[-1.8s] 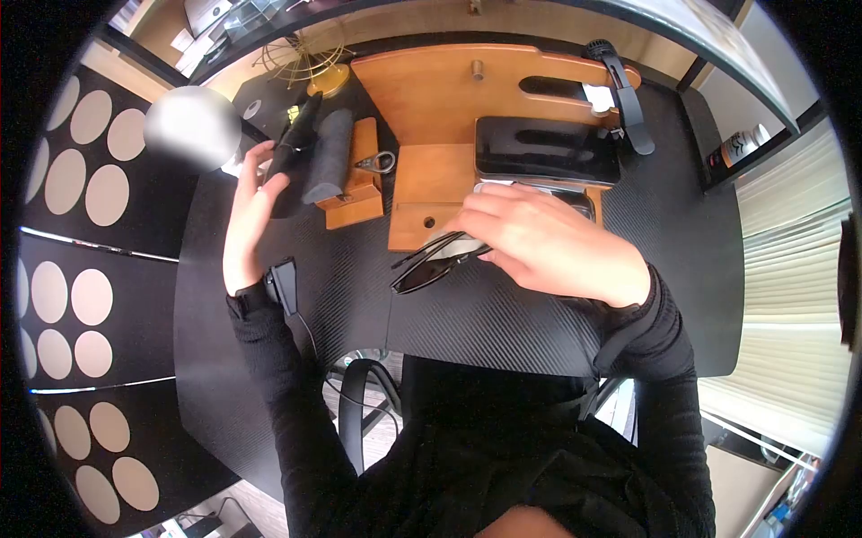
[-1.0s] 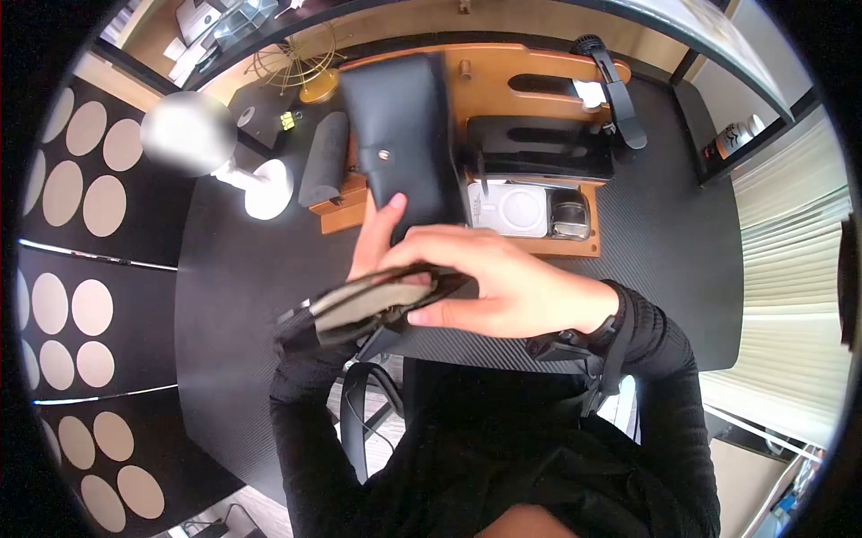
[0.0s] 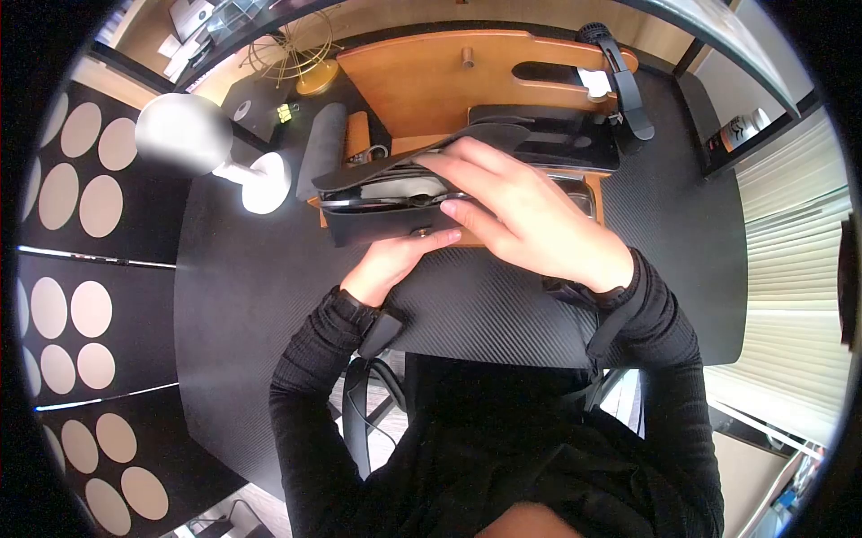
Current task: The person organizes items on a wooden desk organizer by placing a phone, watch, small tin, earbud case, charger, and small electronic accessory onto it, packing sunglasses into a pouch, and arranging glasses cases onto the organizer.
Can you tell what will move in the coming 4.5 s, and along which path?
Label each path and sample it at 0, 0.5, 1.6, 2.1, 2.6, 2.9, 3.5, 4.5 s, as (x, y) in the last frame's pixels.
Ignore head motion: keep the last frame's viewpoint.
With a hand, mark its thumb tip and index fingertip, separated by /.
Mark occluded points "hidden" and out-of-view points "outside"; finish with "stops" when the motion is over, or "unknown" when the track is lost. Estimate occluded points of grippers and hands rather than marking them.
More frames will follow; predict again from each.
black leather glasses pouch with strap: (411, 208) (409, 204) (411, 189) (416, 199) (428, 196) (432, 197) (432, 194) (427, 186)
left hand: (453, 234)/(443, 181) (443, 228)/(439, 185) (436, 223)/(449, 185) (427, 229)/(435, 187) (405, 203)/(439, 185) (402, 194)/(441, 173) (379, 187)/(428, 169) (447, 235)/(448, 187)
right hand: (453, 207)/(430, 164) (454, 213)/(428, 175) (500, 209)/(479, 178) (462, 240)/(430, 177) (454, 216)/(446, 156) (458, 205)/(454, 147) (459, 211)/(479, 185) (452, 203)/(468, 191)

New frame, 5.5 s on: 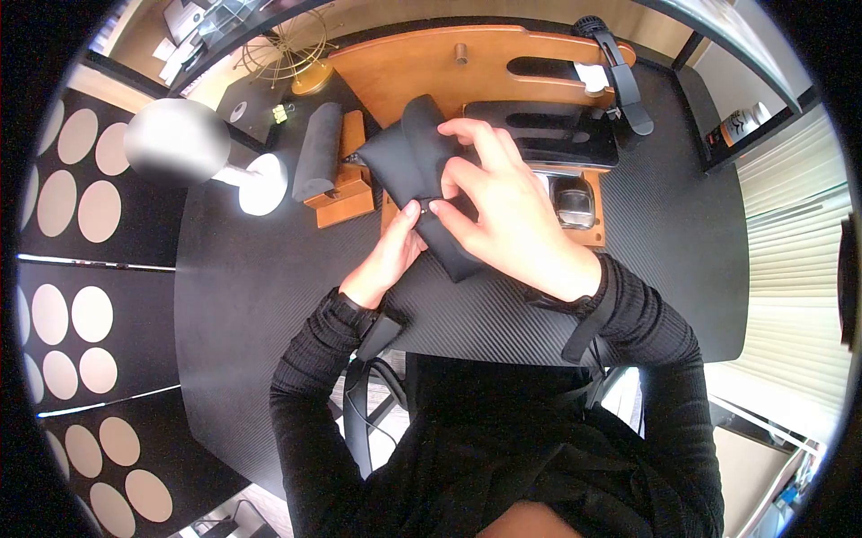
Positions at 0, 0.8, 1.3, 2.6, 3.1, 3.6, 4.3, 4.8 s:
black leather glasses pouch with strap: (424, 186) (428, 187) (437, 201) (384, 109) (396, 102) (410, 98) stops
gray glasses case: (317, 151) (317, 151) (317, 151) (317, 151) (317, 151) (321, 137) (287, 118) (370, 128)
left hand: (408, 194)/(443, 179) (426, 216)/(441, 176) (408, 218)/(441, 185) (405, 152)/(381, 114) (397, 142)/(366, 106) (339, 155)/(309, 126) (314, 149)/(285, 124) (415, 188)/(384, 120)
right hand: (445, 203)/(464, 195) (450, 196)/(459, 164) (475, 202)/(466, 106) (499, 164)/(484, 77) (499, 186)/(469, 107) (500, 203)/(464, 136) (499, 218)/(469, 164) (484, 189)/(468, 110)

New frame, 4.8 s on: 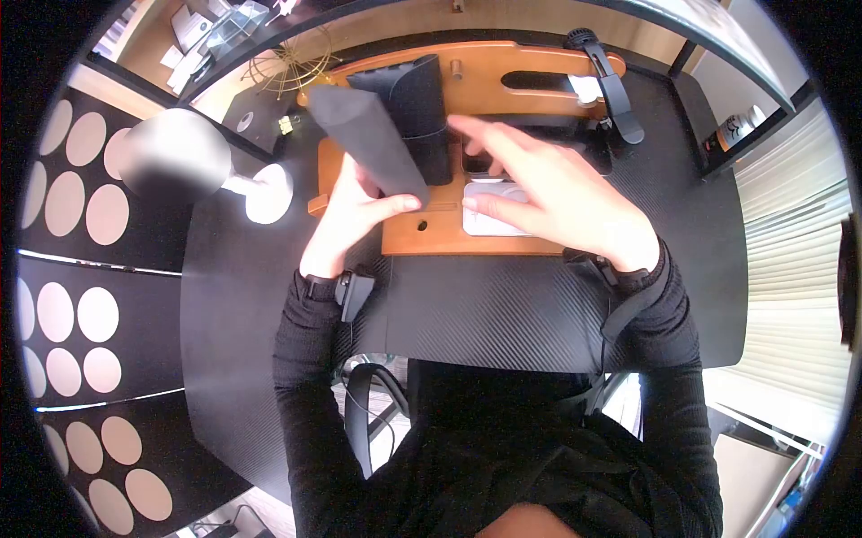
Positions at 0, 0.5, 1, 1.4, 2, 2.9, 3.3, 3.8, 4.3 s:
gray glasses case: (370, 143) (405, 150) (382, 143) (380, 142) (386, 141) (395, 141) stops
wooden phone stand: (330, 175) (330, 175) (330, 175) (339, 176) (329, 215) (337, 220) (335, 227) (338, 236) (298, 201)
small metal ring-shaped accessory: (367, 167) (367, 167) (367, 167) (367, 167) (367, 167) (351, 242) (353, 250) (363, 254) (372, 259)
left hand: (414, 200)/(385, 134) (407, 182)/(395, 132) (370, 168)/(356, 127) (333, 194)/(319, 178) (318, 244)/(318, 235) (340, 285)/(312, 209) (337, 292)/(309, 210) (319, 267)/(306, 215) (315, 256)/(298, 200)
right hand: (479, 200)/(463, 125) (458, 201)/(428, 124) (400, 147)/(379, 113) (419, 137)/(369, 103) (375, 178)/(347, 148) (371, 250)/(365, 239) (379, 283)/(365, 272) (387, 287)/(373, 282) (385, 300)/(383, 293)

